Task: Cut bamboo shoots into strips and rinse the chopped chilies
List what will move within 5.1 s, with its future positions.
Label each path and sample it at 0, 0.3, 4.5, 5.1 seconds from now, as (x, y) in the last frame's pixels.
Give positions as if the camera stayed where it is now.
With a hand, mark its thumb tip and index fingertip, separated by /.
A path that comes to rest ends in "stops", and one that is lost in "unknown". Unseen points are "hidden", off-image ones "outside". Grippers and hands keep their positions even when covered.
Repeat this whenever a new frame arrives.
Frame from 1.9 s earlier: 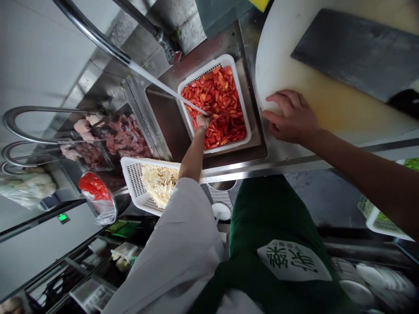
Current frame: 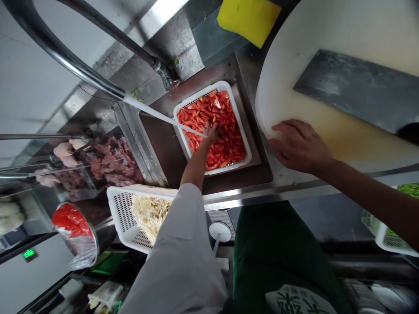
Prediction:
left hand: (219, 134)/(220, 128) (211, 113)/(208, 107) (224, 144)/(211, 140) unknown

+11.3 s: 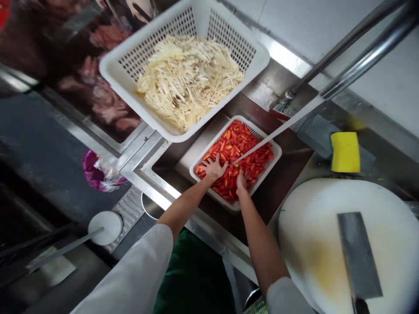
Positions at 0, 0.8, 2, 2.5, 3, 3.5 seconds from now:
left hand: (228, 163)/(218, 156) (240, 157)/(246, 154) (208, 177)/(215, 170) (169, 173)/(179, 165) (167, 168)/(173, 167) (167, 169)/(173, 168)
right hand: (242, 167)/(244, 172) (246, 160)/(244, 160) (238, 151)/(237, 152) (244, 155)/(245, 160) (199, 169)/(198, 162) (222, 156)/(227, 149)

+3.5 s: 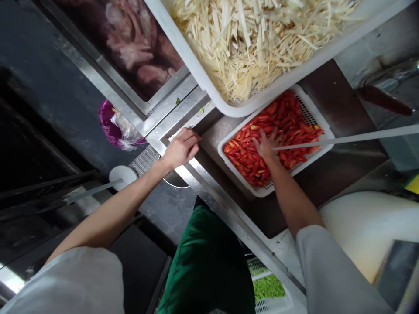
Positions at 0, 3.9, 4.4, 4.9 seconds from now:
left hand: (196, 145)/(202, 144) (256, 151)/(244, 138) unknown

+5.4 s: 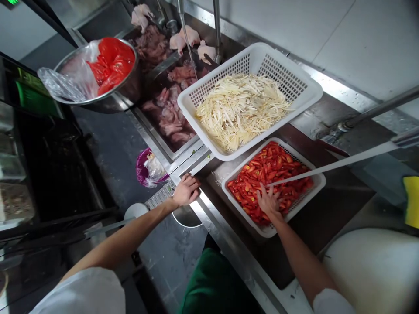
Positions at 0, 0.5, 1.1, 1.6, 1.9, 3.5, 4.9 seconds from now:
right hand: (258, 191)/(261, 183) (258, 192)/(259, 186) (259, 169)/(271, 163) (253, 190)/(262, 182) (259, 183)/(268, 173) (258, 186)/(261, 176) (265, 196)/(272, 186)

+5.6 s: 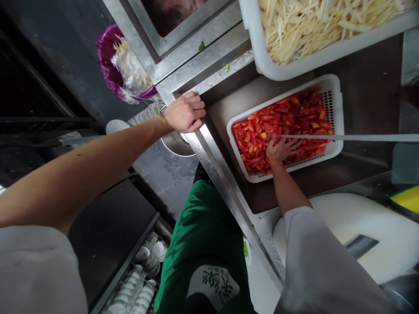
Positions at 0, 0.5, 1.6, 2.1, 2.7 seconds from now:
right hand: (274, 139)/(286, 132) (277, 135)/(293, 126) (270, 136)/(285, 130) (296, 129)/(300, 127) (281, 123)/(298, 121)

